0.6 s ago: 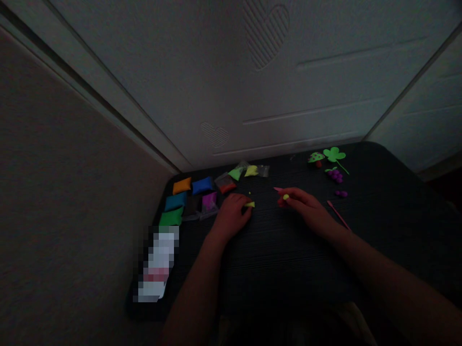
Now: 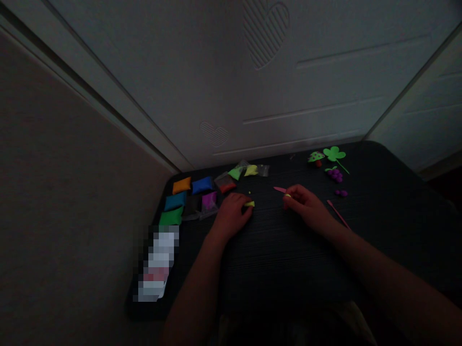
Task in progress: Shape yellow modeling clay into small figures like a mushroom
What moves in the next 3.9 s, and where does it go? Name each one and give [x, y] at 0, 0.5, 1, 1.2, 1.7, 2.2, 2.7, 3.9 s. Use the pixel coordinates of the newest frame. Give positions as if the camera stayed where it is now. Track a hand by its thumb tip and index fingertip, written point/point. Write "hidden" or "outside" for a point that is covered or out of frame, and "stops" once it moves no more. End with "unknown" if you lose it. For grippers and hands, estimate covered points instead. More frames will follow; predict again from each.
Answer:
small lump of yellow modeling clay: [288, 196] [284, 197] [286, 201] [287, 199] [286, 197] [286, 196] hidden [279, 201]
left hand: [251, 207]/[253, 203] [251, 207]/[253, 203] [252, 207]/[253, 202] [252, 207]/[253, 202] [252, 206]/[253, 202] [252, 205]/[253, 201] [251, 205]/[253, 201] [256, 193]/[264, 189]
right hand: [283, 198]/[286, 200] [281, 200]/[279, 196] [280, 206]/[286, 201] [281, 203]/[286, 199] [288, 193]/[283, 206] [287, 197]/[276, 189] [288, 197]/[295, 214] [282, 208]/[276, 197]

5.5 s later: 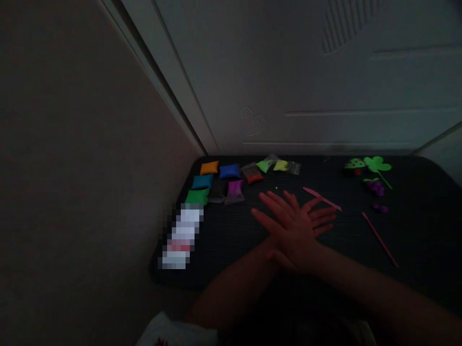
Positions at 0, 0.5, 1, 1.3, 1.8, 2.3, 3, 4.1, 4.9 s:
small lump of yellow modeling clay: hidden hidden [299, 234] [316, 206] [336, 202] [340, 201] [331, 199] [338, 201] [332, 190]
right hand: [260, 257]/[251, 213] [281, 249]/[278, 198] [331, 224]/[309, 176] [427, 175]/[376, 107] outside outside outside/[443, 65] unknown

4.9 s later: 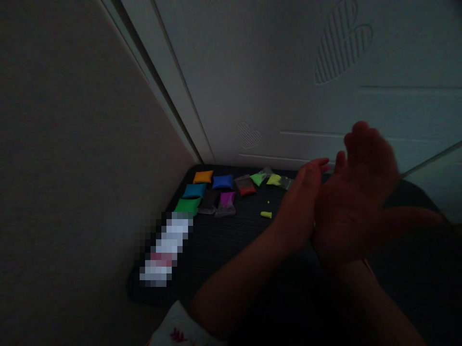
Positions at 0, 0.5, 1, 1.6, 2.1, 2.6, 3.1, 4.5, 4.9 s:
small lump of yellow modeling clay: [315, 224] [321, 227] [310, 230] [317, 237] [308, 237] [305, 212] [287, 195] [265, 189] [263, 191]
right hand: [441, 223]/[376, 136] outside/[407, 130] outside/[394, 138] outside/[426, 137] [455, 243]/[368, 155] unknown

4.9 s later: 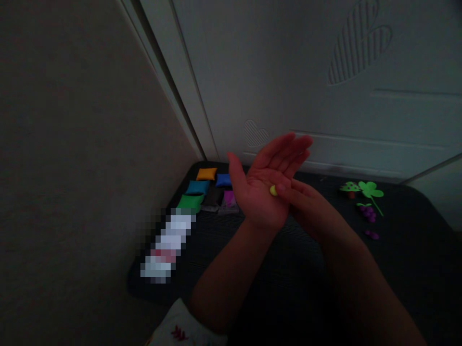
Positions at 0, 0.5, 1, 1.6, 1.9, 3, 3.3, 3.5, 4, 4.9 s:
small lump of yellow modeling clay: [274, 190] [273, 194] [275, 196] [276, 198] [275, 197] [272, 191] [290, 183] [341, 172] [366, 182] [364, 178]
left hand: [228, 156]/[295, 139] [218, 158]/[296, 132] [214, 166]/[299, 131] [215, 166]/[314, 144] [211, 168]/[315, 151] [224, 162]/[297, 107] [254, 161]/[293, 122] [331, 187]/[331, 146] [337, 192]/[356, 182] [341, 188]/[362, 179]
right hand: [275, 188]/[263, 180] [274, 193]/[262, 183] [273, 196]/[263, 185] [272, 197]/[266, 178] [272, 198]/[266, 178] [281, 191]/[281, 174] [292, 190]/[292, 184] [337, 184]/[355, 169] [355, 195]/[401, 176] [350, 190]/[387, 167]

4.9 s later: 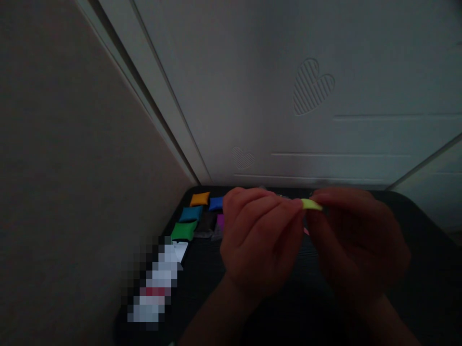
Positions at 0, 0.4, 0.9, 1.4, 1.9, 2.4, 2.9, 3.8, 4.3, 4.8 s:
small lump of yellow modeling clay: [311, 205] [303, 195] [299, 196] [301, 194] [299, 192] [304, 192] [300, 199] [293, 201] [292, 205] [299, 208]
left hand: [299, 213]/[305, 208] [295, 212]/[298, 194] [291, 207]/[295, 193] [293, 209]/[297, 189] [293, 205]/[295, 190] [294, 206]/[302, 195] [288, 202]/[295, 192] [287, 198]/[287, 192] [287, 201]/[285, 197] [289, 205]/[297, 198]
right hand: [308, 214]/[319, 198] [302, 206]/[302, 196] [298, 207]/[298, 202] [302, 204]/[301, 195] [301, 202]/[302, 192] [303, 201]/[308, 192] [303, 204]/[304, 195] [295, 205]/[294, 193] [294, 210]/[291, 201] [295, 214]/[299, 207]

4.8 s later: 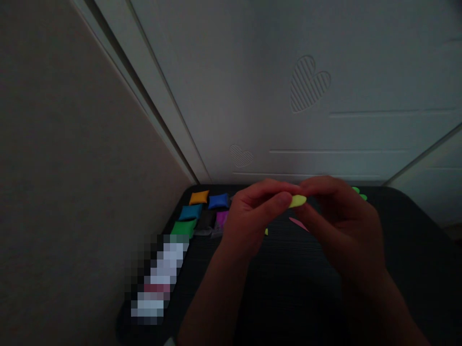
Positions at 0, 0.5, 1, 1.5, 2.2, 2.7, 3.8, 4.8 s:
small lump of yellow modeling clay: [297, 201] [297, 199] [297, 199] [296, 198] [300, 186] [305, 185] [298, 189] [294, 190]
left hand: [288, 198]/[296, 190] [293, 196]/[295, 188] [291, 192]/[297, 188] [292, 188]/[295, 188] [292, 198]/[294, 171] [297, 203]/[296, 170] [290, 200]/[295, 179] [288, 200]/[283, 180]
right hand: [293, 207]/[298, 200] [294, 205]/[301, 192] [295, 203]/[299, 189] [296, 202]/[299, 192] [303, 192]/[304, 182] [305, 193]/[304, 182] [301, 201]/[306, 180] [296, 202]/[295, 190]

